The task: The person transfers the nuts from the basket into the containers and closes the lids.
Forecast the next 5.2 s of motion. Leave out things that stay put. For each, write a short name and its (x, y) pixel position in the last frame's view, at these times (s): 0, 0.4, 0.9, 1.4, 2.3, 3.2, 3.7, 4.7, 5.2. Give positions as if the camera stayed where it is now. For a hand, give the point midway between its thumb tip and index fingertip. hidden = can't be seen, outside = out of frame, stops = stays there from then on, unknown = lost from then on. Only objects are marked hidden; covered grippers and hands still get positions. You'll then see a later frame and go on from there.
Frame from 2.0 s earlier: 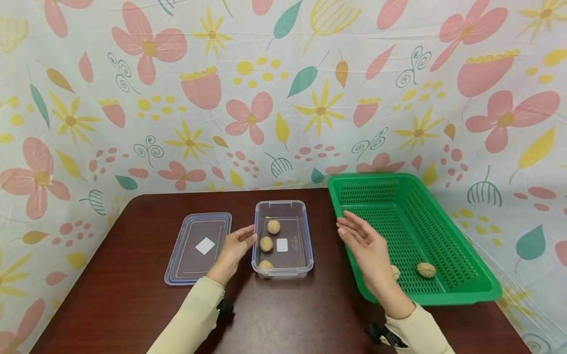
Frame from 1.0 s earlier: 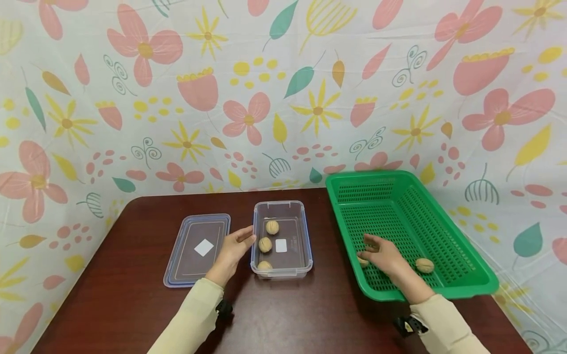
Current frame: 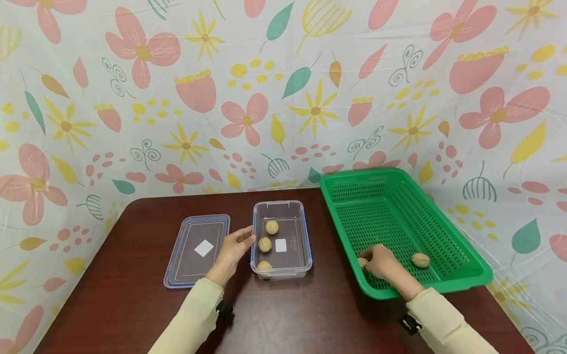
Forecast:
walnut: (362, 263) (361, 254) (354, 240) (356, 224) (312, 217) (282, 237) (274, 257) stops
right hand: (373, 260) (369, 252) (365, 237) (367, 222) (324, 216) (293, 235) (293, 236) (333, 193) (361, 173)

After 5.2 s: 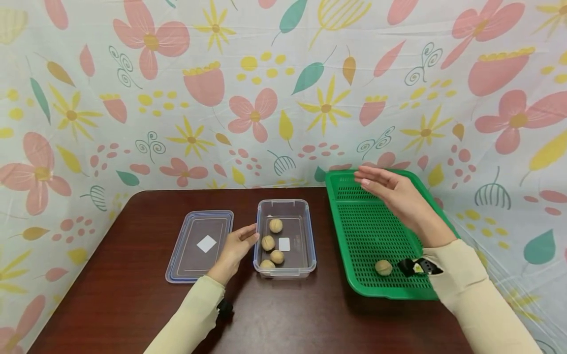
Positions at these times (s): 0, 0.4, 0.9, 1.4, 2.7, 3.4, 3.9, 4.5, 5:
walnut: (384, 267) (384, 267) (384, 267) (384, 267) (392, 282) (386, 272) (370, 245) (357, 216) (344, 201)
right hand: (372, 175) (373, 196) (379, 229) (390, 253) (397, 278) (391, 265) (380, 239) (370, 211) (358, 197)

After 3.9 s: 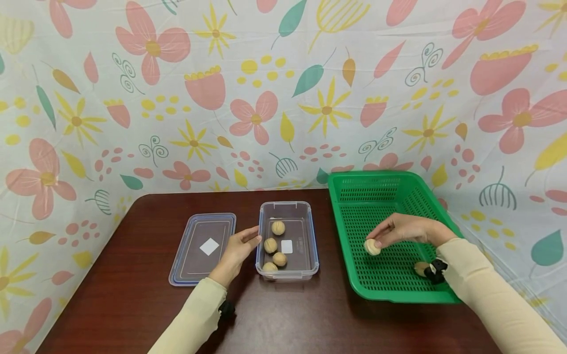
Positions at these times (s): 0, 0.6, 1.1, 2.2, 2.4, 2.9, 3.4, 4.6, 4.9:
walnut: (373, 247) (359, 218) (345, 203) (289, 198) (282, 198) (271, 206) (268, 211) (276, 225) (276, 225)
right hand: (382, 241) (372, 213) (359, 198) (300, 193) (293, 195) (281, 203) (279, 204) (296, 182) (312, 176)

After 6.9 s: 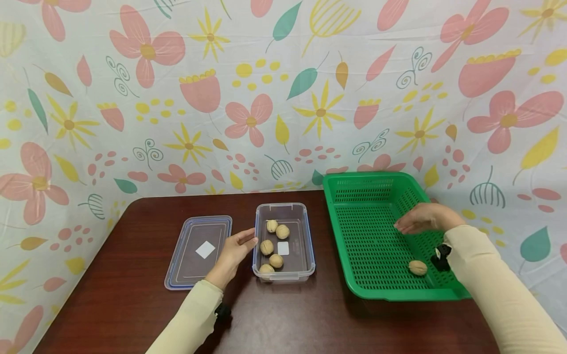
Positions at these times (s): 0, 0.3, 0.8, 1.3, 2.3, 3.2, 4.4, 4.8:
walnut: (418, 267) (418, 267) (418, 267) (419, 272) (421, 282) (382, 235) (352, 208) (328, 211)
right hand: (405, 226) (410, 239) (416, 253) (420, 261) (423, 274) (394, 231) (367, 203) (343, 206)

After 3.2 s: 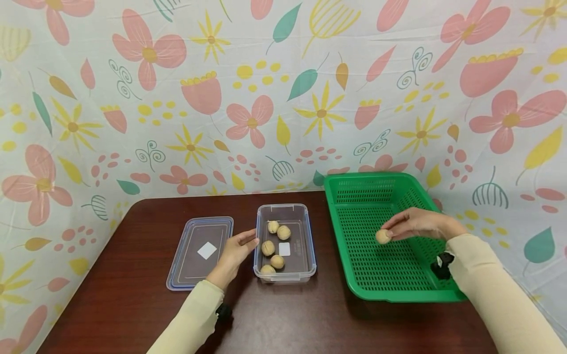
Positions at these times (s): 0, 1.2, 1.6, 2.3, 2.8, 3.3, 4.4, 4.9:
walnut: (384, 236) (352, 208) (329, 211) (285, 225) (285, 233) (283, 244) (288, 254) (288, 254)
left hand: (266, 235) (266, 235) (266, 235) (266, 235) (266, 236) (266, 235) (233, 222) (197, 220)
right hand: (395, 231) (367, 204) (343, 207) (298, 223) (298, 232) (298, 235) (262, 220) (241, 222)

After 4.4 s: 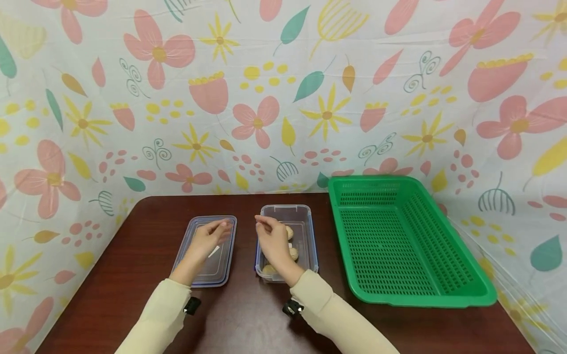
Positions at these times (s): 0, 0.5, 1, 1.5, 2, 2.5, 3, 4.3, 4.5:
clear plastic lid with blue rim: (206, 253) (206, 253) (206, 251) (207, 251) (207, 250) (211, 238) (224, 218) (263, 193) (266, 193)
left hand: (237, 222) (201, 218) (193, 233) (194, 235) (193, 234) (195, 223) (205, 205) (236, 182) (238, 183)
right hand: (266, 220) (244, 221) (243, 242) (236, 247) (234, 245) (239, 230) (256, 210) (307, 185) (312, 183)

